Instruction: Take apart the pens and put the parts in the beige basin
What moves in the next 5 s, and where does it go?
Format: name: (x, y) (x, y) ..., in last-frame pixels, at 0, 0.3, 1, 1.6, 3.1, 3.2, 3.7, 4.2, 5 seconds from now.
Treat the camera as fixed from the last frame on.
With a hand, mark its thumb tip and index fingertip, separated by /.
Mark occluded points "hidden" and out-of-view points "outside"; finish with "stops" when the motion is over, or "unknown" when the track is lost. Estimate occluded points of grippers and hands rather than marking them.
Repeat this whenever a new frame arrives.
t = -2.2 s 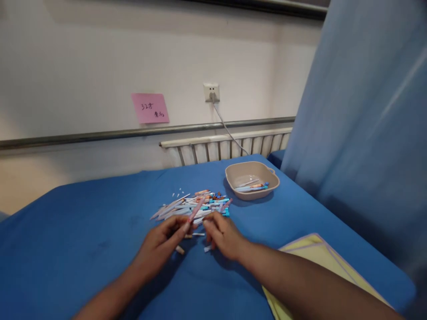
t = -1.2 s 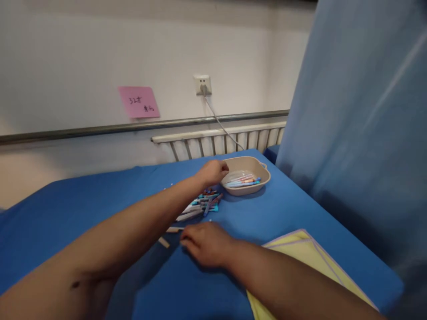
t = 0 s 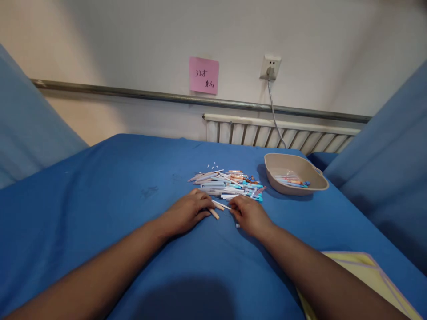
peach pen barrel: (214, 213) (217, 210) (208, 200) (210, 204) (214, 223) (214, 223) (210, 205) (214, 211) (204, 203)
white pen refill: (223, 205) (228, 206) (236, 198) (238, 197) hidden hidden (240, 197) (238, 201) (236, 202)
left hand: (213, 213)/(217, 213) (217, 211)/(220, 210) (209, 202)/(213, 202) (210, 204)/(215, 205) (221, 220)/(220, 223) (222, 220)/(221, 224) (212, 208)/(214, 210) (217, 214)/(223, 211) (216, 208)/(217, 210)
right hand: (232, 210)/(229, 206) (240, 210)/(235, 206) (250, 194)/(246, 196) (253, 194)/(248, 197) (230, 217)/(229, 213) (230, 216)/(231, 212) (250, 189)/(251, 198) (250, 189)/(252, 196) (249, 193)/(251, 198)

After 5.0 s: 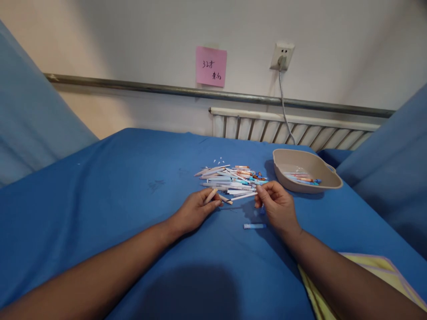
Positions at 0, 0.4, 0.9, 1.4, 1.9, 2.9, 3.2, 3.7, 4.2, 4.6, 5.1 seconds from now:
peach pen barrel: (211, 196) (212, 197) (210, 195) (218, 195) (218, 198) (219, 207) (224, 208) stops
white pen refill: (244, 196) (236, 201) (230, 202) (237, 198) (235, 201) (227, 198) (233, 200) stops
blue upper pen barrel: (255, 226) (255, 226) (255, 226) (255, 226) (255, 226) (254, 228) (250, 202) (254, 192) (252, 195) (259, 189) (254, 199)
left hand: (222, 202)/(224, 204) (223, 203)/(224, 205) (224, 206)/(224, 190) (216, 198)/(223, 197) (217, 200)/(222, 199) (225, 205)/(229, 208) (228, 211)/(229, 213) (231, 216)/(230, 219) stops
right hand: (258, 188)/(259, 194) (249, 196)/(251, 199) (237, 206)/(237, 209) (243, 201)/(243, 203) (243, 204)/(242, 206) (257, 235)/(252, 228) (249, 210)/(245, 203) (256, 193)/(256, 191) (253, 197)/(253, 194) (260, 188)/(259, 188) (253, 200)/(248, 199)

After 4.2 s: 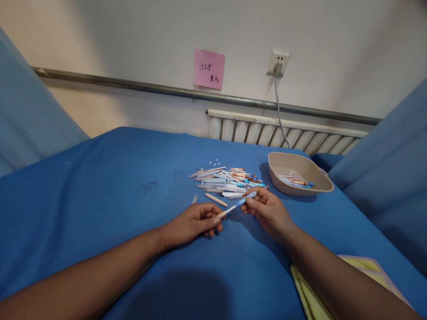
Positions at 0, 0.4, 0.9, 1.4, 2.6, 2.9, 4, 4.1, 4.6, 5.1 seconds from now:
peach pen barrel: (221, 215) (220, 214) (221, 212) (220, 215) (212, 224) (213, 225) (204, 214) (205, 214) (272, 172) hidden
blue upper pen barrel: (247, 198) (253, 192) (248, 203) (248, 206) (230, 222) (231, 225) (225, 192) (224, 191) (291, 165) (296, 171)
left hand: (225, 221)/(224, 223) (224, 219)/(224, 222) (224, 219)/(222, 222) (224, 221)/(226, 222) (226, 228)/(228, 230) (227, 230)/(229, 230) (215, 201)/(220, 209) (216, 201)/(221, 208) (280, 173)/(273, 175) (290, 171)/(288, 167)
right hand: (247, 200)/(247, 197) (255, 192)/(253, 192) (247, 203)/(243, 202) (245, 206)/(243, 207) (233, 226)/(232, 223) (233, 223)/(235, 229) (231, 217)/(233, 228) (227, 230)/(231, 235) (229, 222)/(228, 222) (230, 218)/(226, 219)

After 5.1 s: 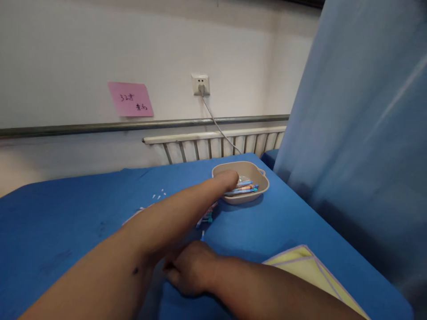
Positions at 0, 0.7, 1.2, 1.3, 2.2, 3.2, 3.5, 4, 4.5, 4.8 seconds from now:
gray pen barrel: (117, 273) (117, 273) (117, 273) (116, 282) (126, 258) (132, 275) (132, 277) (134, 280) (136, 277) (131, 280)
white pen refill: hidden hidden hidden hidden hidden hidden (182, 246) (181, 247) (188, 241) (186, 234)
translucent pink upper pen barrel: hidden hidden hidden hidden (154, 263) (158, 265) (158, 268) (159, 274) stops
left hand: (238, 185)/(237, 181) (156, 213)/(160, 211) (127, 258)/(124, 264) (130, 261)/(122, 268) (133, 258)/(131, 263) (137, 261)/(141, 261) (141, 270)/(141, 268) (143, 274)/(143, 272) (142, 277)/(151, 270) (140, 273)/(148, 262)
right hand: (166, 275)/(166, 276) (169, 277)/(170, 277) (191, 235)/(193, 239) (194, 230)/(196, 234) (190, 252)/(182, 245) (193, 250)/(196, 249) (196, 247)/(195, 246) (193, 248)/(193, 246) (197, 245)/(197, 245) (191, 241)/(189, 241)

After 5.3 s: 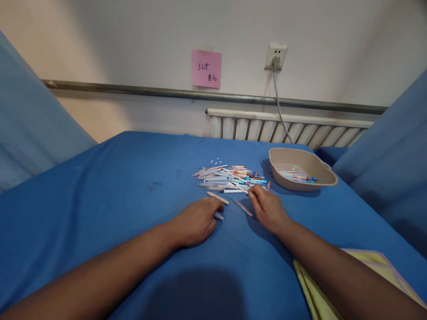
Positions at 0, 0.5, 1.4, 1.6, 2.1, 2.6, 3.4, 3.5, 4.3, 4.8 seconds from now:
gray pen barrel: (219, 217) (224, 211) (207, 194) (207, 193) (208, 195) (215, 201) (217, 201) (218, 202) (226, 214) (224, 213)
white pen refill: (243, 188) (239, 188) (239, 201) (240, 199) (236, 201) (233, 206) (230, 204) (229, 204) (236, 214) (239, 230)
left hand: (212, 220)/(226, 213) (227, 212)/(229, 212) (224, 200)/(221, 199) (223, 200)/(221, 200) (223, 202)/(222, 201) (225, 205)/(223, 203) (222, 203)/(226, 205) (222, 205)/(227, 205) (229, 219)/(236, 217) (240, 238)/(244, 241)
right hand: (251, 195)/(248, 197) (248, 193)/(246, 196) (246, 203)/(242, 206) (247, 202)/(243, 205) (245, 205)/(241, 206) (240, 214)/(228, 202) (244, 215)/(229, 204) (244, 216)/(229, 205) (241, 210)/(236, 208) (238, 213)/(227, 210)

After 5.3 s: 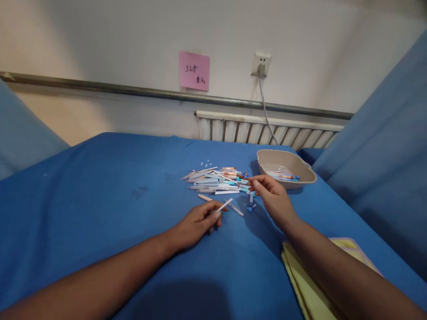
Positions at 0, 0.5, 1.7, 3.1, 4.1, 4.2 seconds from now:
gray pen barrel: (215, 213) (212, 203) (211, 208) (211, 214) (215, 215) (216, 215)
white pen refill: (225, 204) (218, 195) (221, 201) hidden hidden hidden
translucent pink upper pen barrel: (237, 210) (231, 205) (244, 196) (224, 212) stops
left hand: (224, 213)/(228, 214) (220, 203)/(221, 203) (218, 208)/(220, 206) (219, 218)/(219, 210) stops
right hand: (254, 179)/(251, 181) (234, 211)/(233, 205) (241, 193)/(242, 198) (231, 212)/(232, 217) (232, 211)/(230, 215) (230, 213)/(229, 207)

